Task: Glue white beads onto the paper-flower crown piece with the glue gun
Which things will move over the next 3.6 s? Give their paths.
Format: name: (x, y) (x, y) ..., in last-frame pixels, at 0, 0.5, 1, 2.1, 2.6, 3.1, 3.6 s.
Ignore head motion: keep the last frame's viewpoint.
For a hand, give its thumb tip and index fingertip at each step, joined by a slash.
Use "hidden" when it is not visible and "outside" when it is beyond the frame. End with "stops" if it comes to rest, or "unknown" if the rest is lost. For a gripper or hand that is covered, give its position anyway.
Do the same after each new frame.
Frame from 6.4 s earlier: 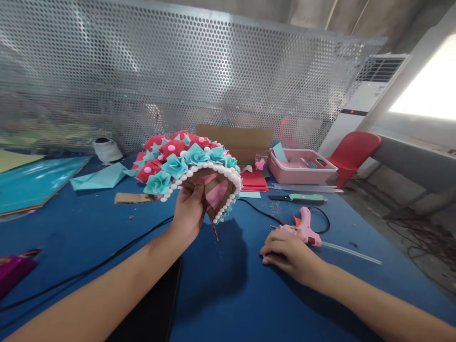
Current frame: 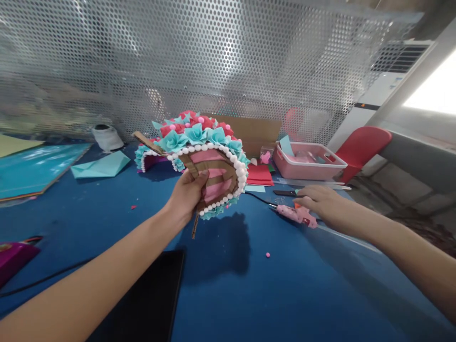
paper-flower crown piece with cardboard tabs: (203, 161) (219, 176) (235, 180) (245, 193) (246, 194) stops
pink glue gun: (299, 216) (309, 217) stops
small pink bead: (268, 255) (292, 228) (357, 154) hidden hidden hidden hidden
left hand: (214, 169)/(216, 165) (225, 179)/(232, 181) (235, 186)/(241, 185) (248, 199)/(242, 179) (241, 199)/(241, 189) (243, 203)/(239, 193) (245, 199)/(242, 190)
right hand: (312, 209)/(290, 210) (275, 254)/(267, 258) (357, 150)/(354, 147) (280, 171)/(278, 172) (281, 173)/(280, 172) (282, 175)/(281, 176) (292, 164)/(289, 166)

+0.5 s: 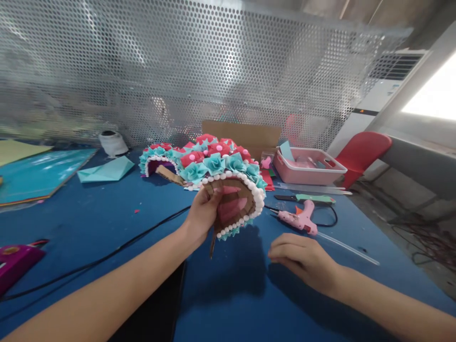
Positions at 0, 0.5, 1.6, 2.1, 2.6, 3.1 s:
paper-flower crown piece with cardboard tabs: (221, 181) (237, 185) (246, 197) (247, 198) stops
small pink bead: (292, 231) (348, 162) hidden hidden hidden hidden
left hand: (227, 184)/(234, 186) (237, 190)/(242, 190) (250, 203)/(244, 184) (243, 203)/(243, 194) (244, 207)/(241, 198) (246, 203)/(243, 194)
right hand: (277, 257)/(268, 262) (347, 158)/(344, 156) (280, 177)/(277, 178) (280, 178)/(280, 177) (281, 181)/(280, 181) (290, 170)/(288, 172)

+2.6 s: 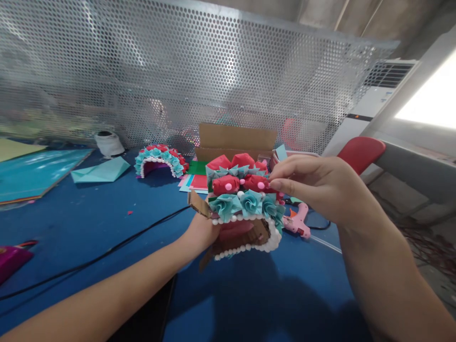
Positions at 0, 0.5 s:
right hand: (268, 184)/(269, 184) (277, 175)/(276, 176)

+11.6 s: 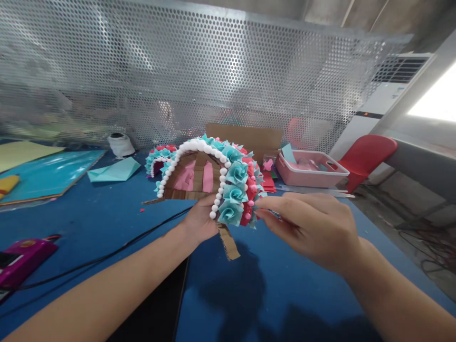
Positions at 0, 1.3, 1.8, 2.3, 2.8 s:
right hand: (264, 212)/(261, 208) (264, 205)/(260, 205) (258, 209)/(257, 204) stops

